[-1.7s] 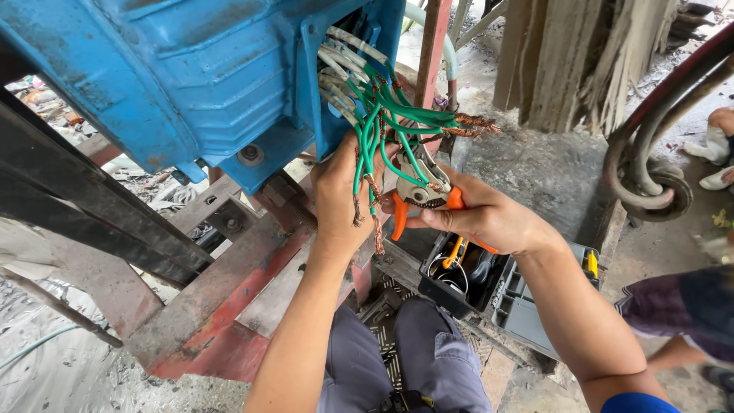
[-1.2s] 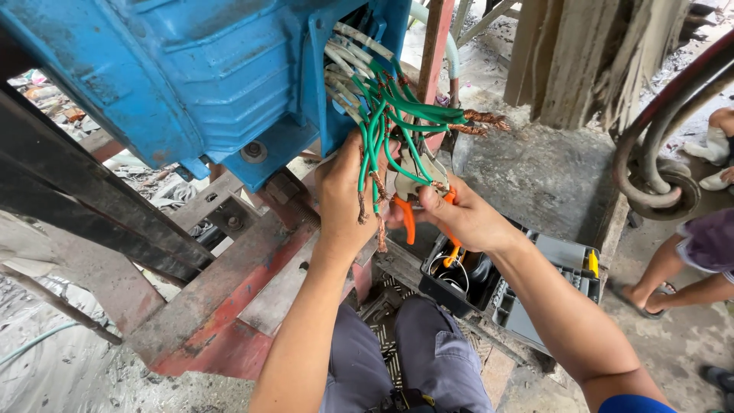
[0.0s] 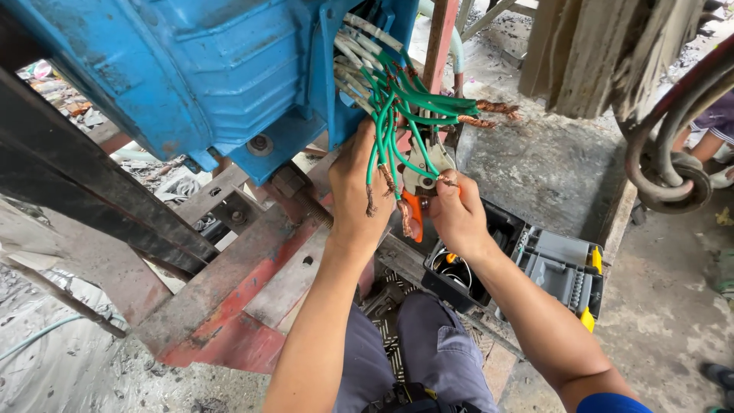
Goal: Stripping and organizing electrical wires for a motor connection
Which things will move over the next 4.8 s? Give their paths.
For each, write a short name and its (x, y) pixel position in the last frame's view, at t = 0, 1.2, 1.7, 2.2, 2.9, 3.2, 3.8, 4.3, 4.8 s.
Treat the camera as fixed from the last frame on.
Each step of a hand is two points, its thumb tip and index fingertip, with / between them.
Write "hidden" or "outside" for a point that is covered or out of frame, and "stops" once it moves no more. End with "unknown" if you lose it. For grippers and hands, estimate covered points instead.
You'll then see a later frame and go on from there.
orange-handled wire stripper: (424, 184) (420, 196) (429, 190) (433, 196) (437, 192) (442, 188) (480, 254) (465, 262) (465, 262)
left hand: (374, 144)/(380, 121) (384, 148)/(386, 124) (398, 144)/(405, 125) (415, 140)/(424, 130) (405, 135)/(414, 122) (407, 146)/(417, 126) (421, 146)/(433, 140) (414, 146)/(424, 135) (404, 151)/(419, 155)
right hand: (445, 179)/(432, 202) (445, 184)/(402, 166) (449, 191)/(409, 170) (441, 196)/(410, 163) (448, 185)/(419, 187) (466, 174)/(426, 181) (463, 267)/(475, 235) (429, 149)/(428, 158) (454, 186)/(452, 186)

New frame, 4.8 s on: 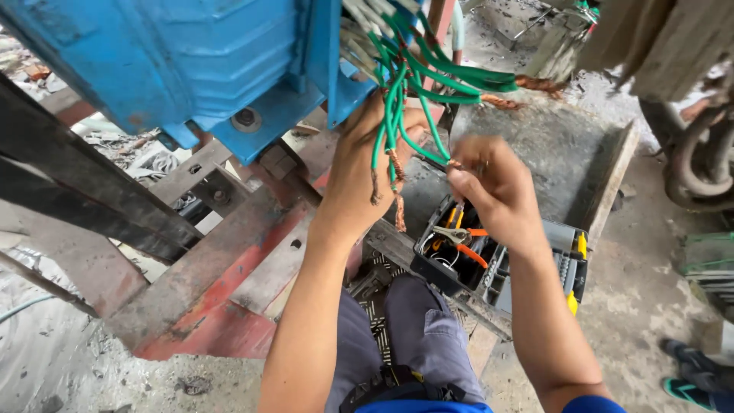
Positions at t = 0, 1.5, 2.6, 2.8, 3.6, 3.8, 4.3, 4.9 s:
bunch of green wires with copper ends: (396, 99) (389, 112) (392, 110) (393, 109) (389, 104) (385, 101) stops
left hand: (410, 127)/(424, 132) (407, 132)/(413, 133) (409, 142)/(417, 139) (411, 140)/(417, 136) (380, 145)/(399, 124) (385, 144)/(381, 117) (387, 128)/(380, 145) (407, 127)/(420, 128)
right hand: (455, 168)/(453, 167) (407, 174)/(402, 171) (396, 195)/(384, 201) (394, 197)/(387, 207) (419, 128)/(403, 128) (409, 143)/(400, 138) (456, 100)/(456, 104) (460, 102)/(450, 93)

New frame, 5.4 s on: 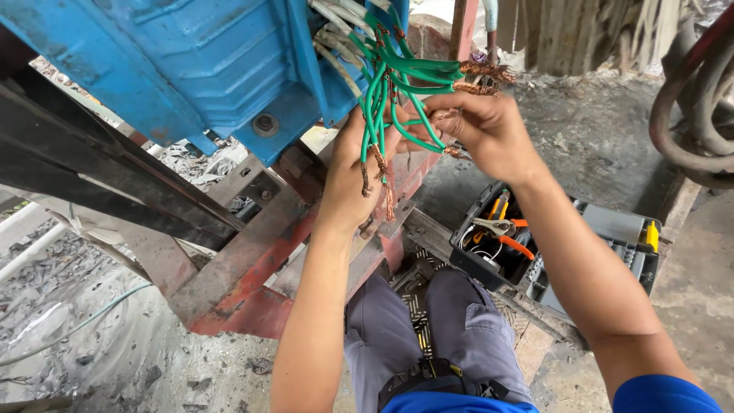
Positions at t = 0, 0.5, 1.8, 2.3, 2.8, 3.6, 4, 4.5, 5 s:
bunch of green wires with copper ends: (380, 94) (381, 97) (406, 99) (396, 109) (391, 114) stops
left hand: (393, 125)/(405, 116) (403, 124)/(408, 112) (355, 139)/(357, 126) (353, 150)/(351, 134) (347, 151)/(350, 137) stops
right hand: (438, 118)/(426, 103) (427, 120)/(422, 111) (436, 141)/(435, 144) (421, 154)/(418, 159) (401, 163)/(404, 165) (400, 160)/(405, 164) stops

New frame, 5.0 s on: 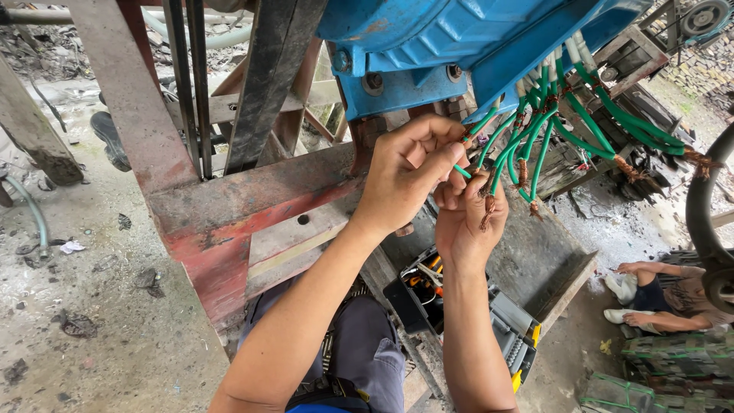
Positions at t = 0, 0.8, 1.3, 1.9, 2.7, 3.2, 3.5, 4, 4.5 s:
bunch of green wires with copper ends: (512, 140) (513, 139) (521, 134) (496, 131) (501, 134) (508, 135) (510, 135) (510, 130) (506, 137)
left hand: (460, 151)/(470, 141) (458, 149)/(467, 140) (484, 164)/(481, 144) (472, 155)/(482, 166) (485, 162)/(510, 158) (498, 160)/(498, 165) (496, 161)/(498, 168) (497, 161)/(502, 165) (490, 158)/(487, 169)
right hand: (479, 181)/(468, 187) (481, 180)/(466, 186) (509, 168)/(506, 172) (512, 168)/(508, 164) (502, 163)/(490, 176) (521, 164)/(500, 173) (504, 174)/(524, 157) (500, 179)/(502, 172) (516, 191)/(513, 169)

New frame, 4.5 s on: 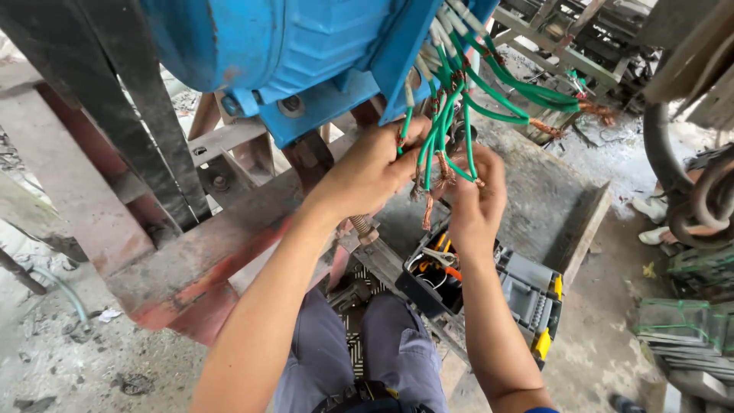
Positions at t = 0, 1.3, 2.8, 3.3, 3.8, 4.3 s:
left hand: (429, 145)/(429, 157) (441, 146)/(451, 153) (448, 195)/(431, 188) (456, 210)/(450, 210) (461, 218)/(441, 206) (445, 209)/(413, 202)
right hand: (466, 170)/(460, 147) (446, 171)/(425, 181) (410, 285)/(422, 279) stops

